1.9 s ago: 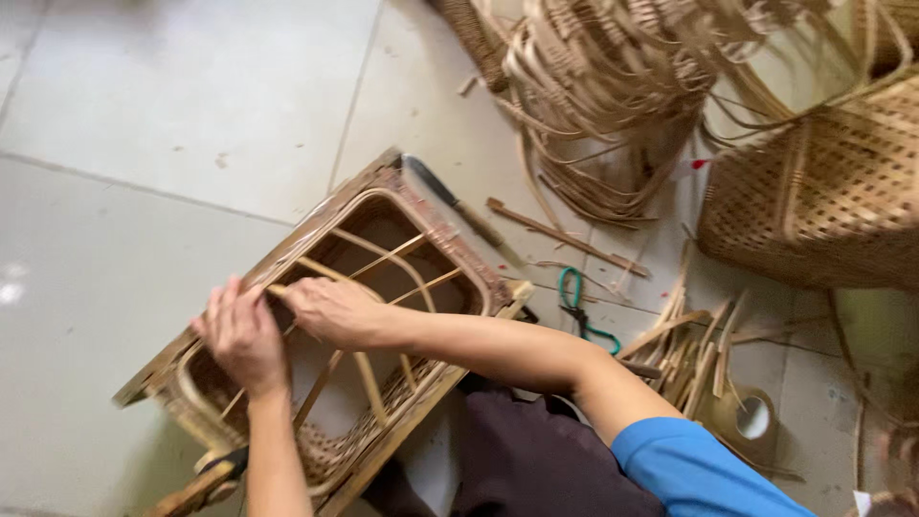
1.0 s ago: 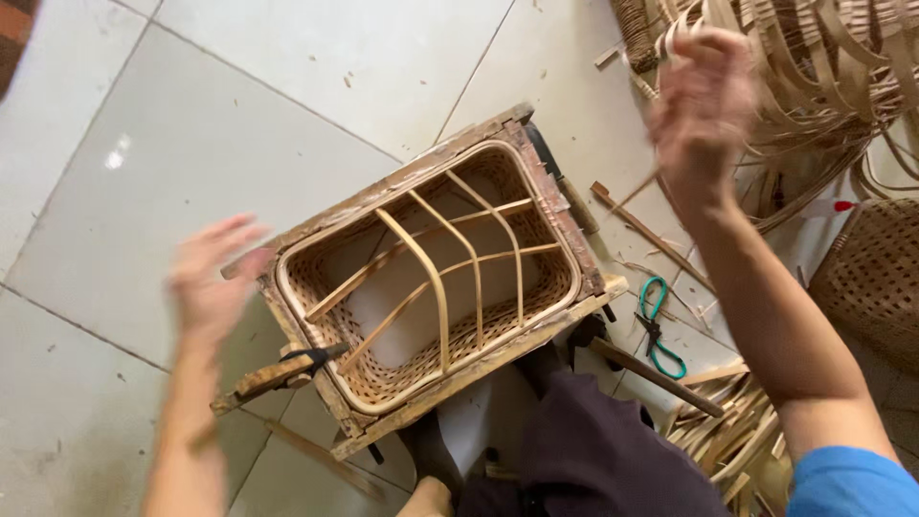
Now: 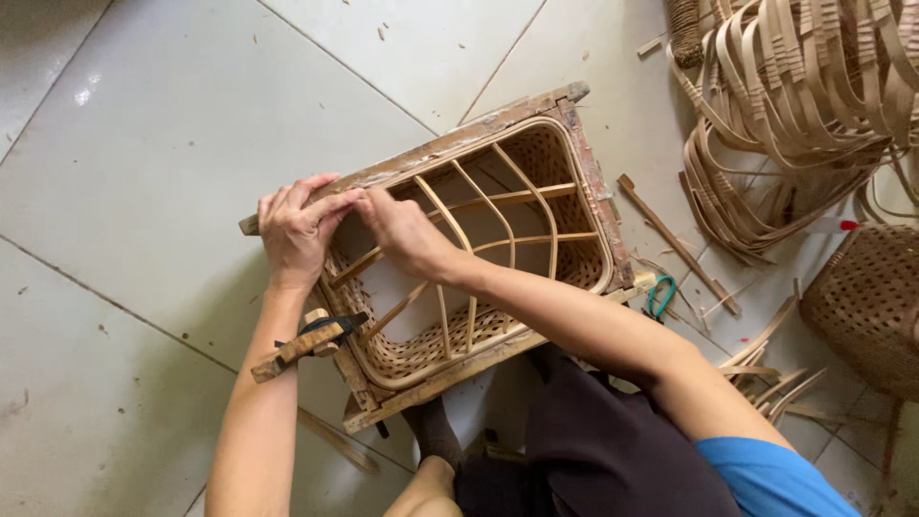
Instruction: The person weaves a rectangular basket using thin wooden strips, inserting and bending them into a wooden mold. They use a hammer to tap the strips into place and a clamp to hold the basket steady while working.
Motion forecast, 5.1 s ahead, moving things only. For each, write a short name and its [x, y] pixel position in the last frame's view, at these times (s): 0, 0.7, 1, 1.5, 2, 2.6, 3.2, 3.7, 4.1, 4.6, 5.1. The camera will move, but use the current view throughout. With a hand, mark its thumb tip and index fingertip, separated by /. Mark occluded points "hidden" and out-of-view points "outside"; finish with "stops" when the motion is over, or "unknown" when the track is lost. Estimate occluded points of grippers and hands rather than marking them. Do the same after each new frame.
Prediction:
wooden mold with woven rectangular basket: [448, 258] [449, 258] [452, 256] [456, 252] [448, 251] [448, 251] [439, 263] [416, 261] [431, 262] [456, 242] [459, 238]
hammer with wooden handle: [641, 365] [641, 365] [641, 365] [641, 365] [641, 365] [641, 365] [641, 365] [641, 365] [645, 376] [716, 341] [408, 298]
clamp with wooden handles: [309, 345] [309, 345] [309, 345] [309, 345] [303, 338] [185, 436] hidden hidden hidden [229, 493] [229, 493]
thin wooden rib strip: [438, 287] [450, 290] [446, 288] [444, 294] [441, 267] stops
left hand: [349, 207]/[354, 191] [348, 203]/[355, 189] [349, 205]/[358, 190] [346, 203]/[353, 186] [329, 303]/[265, 294] [201, 378]/[85, 412] [344, 366]/[307, 336] [344, 368]/[314, 332] [348, 378]/[325, 348] [378, 363]/[350, 331] [380, 351]/[348, 322]
right hand: [366, 197]/[371, 208] [394, 202]/[402, 205] [401, 207]/[402, 207] [405, 222]/[397, 191] [591, 263]/[585, 244] [614, 304]/[631, 280] [593, 222]/[605, 200] [649, 296]/[656, 290] [601, 360]/[609, 345] [676, 327]/[679, 319] [412, 296]/[398, 267]

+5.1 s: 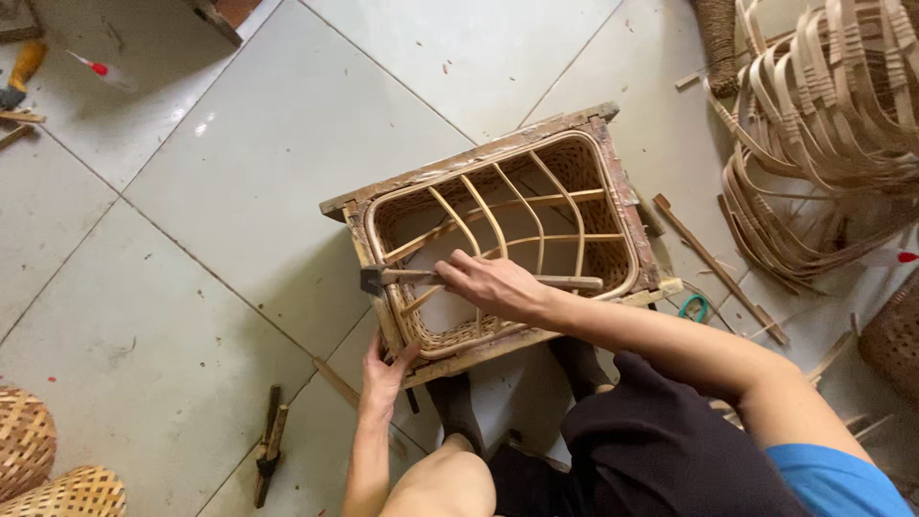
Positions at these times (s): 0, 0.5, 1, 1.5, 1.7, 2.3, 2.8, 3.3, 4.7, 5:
wooden mold with woven rectangular basket: [498, 244] [500, 245] [492, 244] [488, 255] stops
hammer with wooden handle: [445, 279] [453, 328] [442, 212] [575, 156] [638, 163] [710, 228] [714, 222] [699, 182] [720, 318] [684, 341]
left hand: [419, 343]/[394, 317] [387, 334]/[399, 327] [416, 340]/[392, 319] [410, 348]/[392, 335] [404, 350]/[379, 342] [396, 353]/[365, 344] [397, 351]/[374, 347] [398, 352]/[362, 347] [398, 352]/[362, 346] [398, 354]/[369, 339]
right hand: [451, 289]/[441, 263] [477, 333]/[457, 308] [456, 230]/[438, 201] [576, 191]/[572, 155] [627, 194]/[631, 158] [668, 260]/[675, 220] [668, 253]/[678, 214] [655, 217]/[654, 177] [687, 359]/[690, 325] [664, 367]/[649, 333]

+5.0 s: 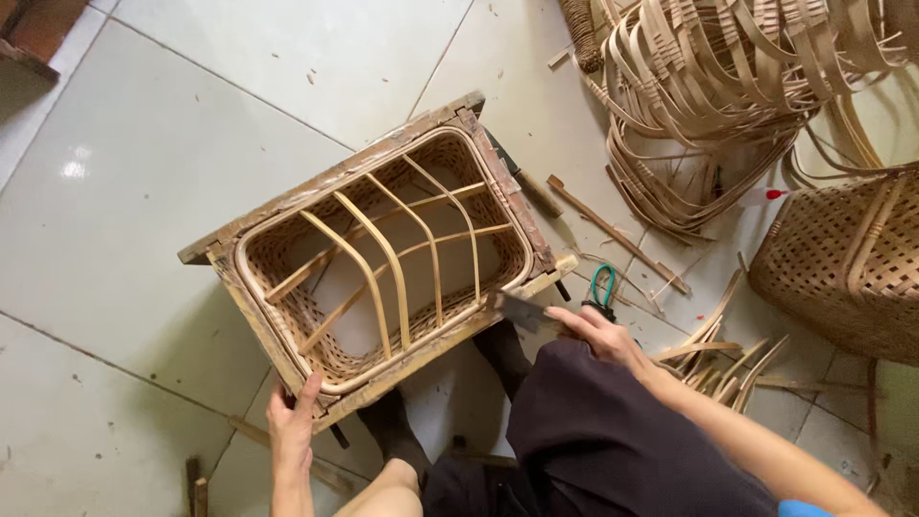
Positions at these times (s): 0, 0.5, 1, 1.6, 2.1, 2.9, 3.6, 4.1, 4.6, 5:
wooden mold with woven rectangular basket: [382, 261] [388, 261] [388, 284] [391, 288] [366, 276] [366, 290] [370, 275] stops
hammer with wooden handle: [553, 322] [515, 317] [602, 228] [566, 202] [566, 202] [584, 238] [575, 164] [415, 224] [419, 203] [373, 169]
thin wooden rib strip: [393, 260] [393, 260] [393, 260] [397, 270] [380, 268] [354, 265] stops
left hand: [316, 381]/[289, 371] [310, 374]/[294, 359] [264, 350]/[255, 329] [257, 355]/[247, 329] [227, 353]/[219, 335] [234, 296]/[179, 280] [260, 280]/[182, 261] [259, 284]/[184, 265] [258, 283]/[182, 261] [260, 275]/[182, 258]
right hand: [577, 335]/[557, 305] [551, 325]/[534, 296] [596, 259]/[613, 246] [524, 226]/[518, 206] [511, 190]/[504, 171] [576, 223]/[602, 200] [659, 107]/[645, 137] [436, 255]/[448, 253] [430, 225]/[453, 228] [420, 191]/[431, 187]

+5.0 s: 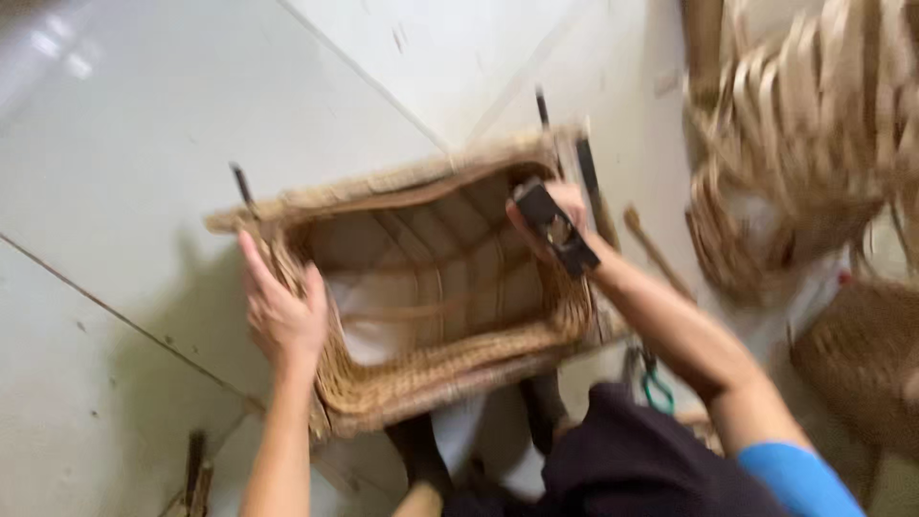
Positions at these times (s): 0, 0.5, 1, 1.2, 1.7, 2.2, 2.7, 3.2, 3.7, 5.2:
wooden mold with woven rectangular basket: [428, 283] [427, 281] [411, 302] [417, 304] [427, 290] [436, 283] [434, 280] [412, 290] [415, 295] [401, 268]
hammer with wooden handle: [549, 230] [552, 272] [585, 350] [536, 343] [454, 377] [407, 341] [704, 285] [671, 278] [668, 288] [668, 288]
left hand: [312, 264]/[235, 232] [308, 266]/[235, 236] [270, 292]/[210, 276] [265, 292]/[238, 279] [273, 284]/[248, 270] [280, 271]/[251, 257] [270, 266]/[264, 255] [270, 327]/[261, 306] [278, 328]/[273, 302] [394, 205]/[371, 165]
right hand: [516, 216]/[525, 214] [510, 245]/[519, 244] [546, 371]/[547, 361] [497, 370]/[501, 363] [428, 398]/[425, 388] [372, 362]/[368, 345] [630, 294]/[640, 263] [642, 244]/[663, 233] [555, 244]/[555, 225] [587, 227]/[587, 218]

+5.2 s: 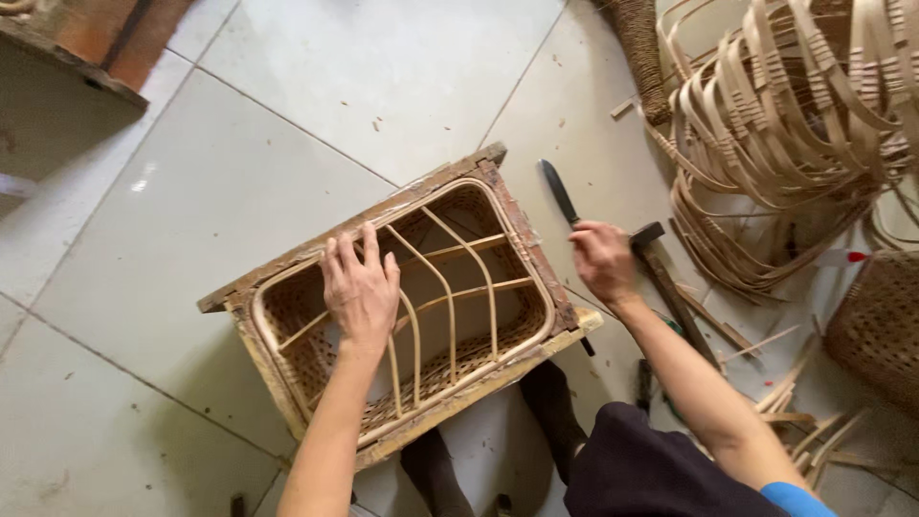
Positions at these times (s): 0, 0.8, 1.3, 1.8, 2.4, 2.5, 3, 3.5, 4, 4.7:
wooden mold with woven rectangular basket: [402, 313] [398, 318] [397, 310] [413, 294] [421, 280] [419, 280] [398, 309] [390, 309] [399, 300] [15, 287]
hammer with wooden handle: [672, 294] [659, 269] [378, 254] [315, 282] [389, 354] [420, 409] [628, 324] [625, 291] [597, 244] [634, 334]
thin wooden rib strip: [415, 323] [415, 323] [415, 323] [415, 323] [415, 323] [415, 323] [415, 323] [415, 323] [415, 323] outside
thin wooden rib strip: [392, 352] [392, 352] [392, 352] [392, 352] [392, 352] [392, 352] [392, 352] [392, 352] [392, 352] outside
left hand: [386, 257]/[360, 225] [317, 294]/[293, 265] [288, 307]/[256, 282] [343, 419]/[308, 402] [320, 405]/[313, 395] [325, 405]/[315, 397] [501, 332]/[500, 297] [574, 320]/[591, 289] [571, 300]/[577, 289] [190, 313]/[194, 285]
right hand: [577, 246]/[574, 236] [634, 247]/[643, 238] [396, 264]/[374, 236] [329, 281]/[306, 260] [405, 356]/[383, 343] [422, 406]/[393, 390] [625, 350]/[620, 322] [623, 309]/[627, 278] [594, 259]/[591, 226] [634, 348]/[640, 323]

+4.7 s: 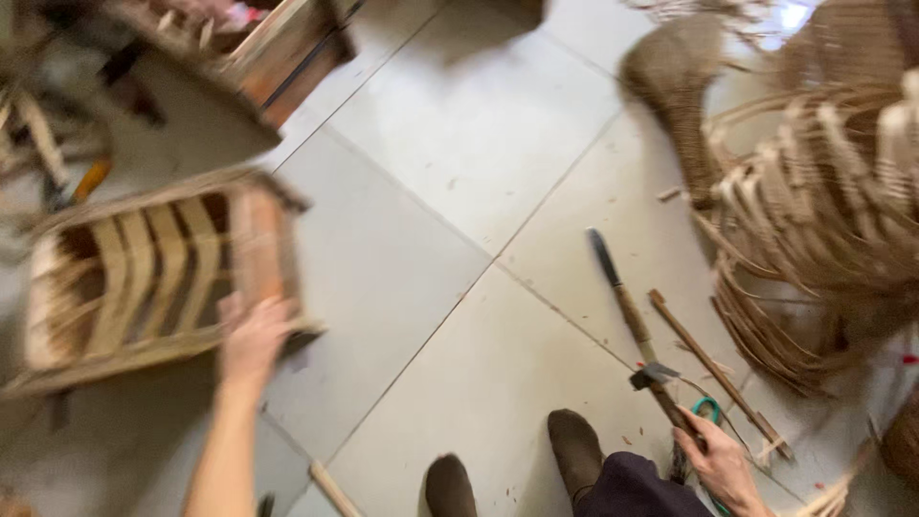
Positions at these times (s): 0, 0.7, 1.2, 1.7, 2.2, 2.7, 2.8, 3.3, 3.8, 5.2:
wooden mold with woven rectangular basket: [158, 284] [205, 240] stops
second wooden mold with ribbed basket: [266, 43] [266, 43] [266, 43] outside outside [533, 188] [529, 204] [510, 264] [532, 260] [534, 335]
hammer with wooden handle: [678, 416] [562, 297] [572, 28] outside [567, 74] [600, 338] [606, 347] [642, 339] [706, 373] hidden
thin wooden rib strip: [142, 266] hidden hidden hidden hidden hidden hidden [125, 284] stops
thin wooden rib strip: [115, 273] hidden hidden hidden hidden hidden hidden [96, 283] stops
left hand: [275, 327]/[284, 304] [394, 280]/[385, 239] [423, 290]/[385, 236] [427, 289]/[390, 236] [425, 268]/[388, 216] [516, 288]/[514, 254] [512, 309]/[508, 275] [527, 375]/[516, 344] [535, 363]/[531, 334] [435, 396]/[444, 378]
right hand: [678, 433]/[685, 408] [586, 348]/[581, 337] [562, 73]/[561, 96] [538, 9]/[537, 28] [554, 125]/[552, 141] [599, 405]/[605, 416] [605, 419]/[605, 430] [640, 426]/[645, 434] outside [453, 380]/[482, 393]

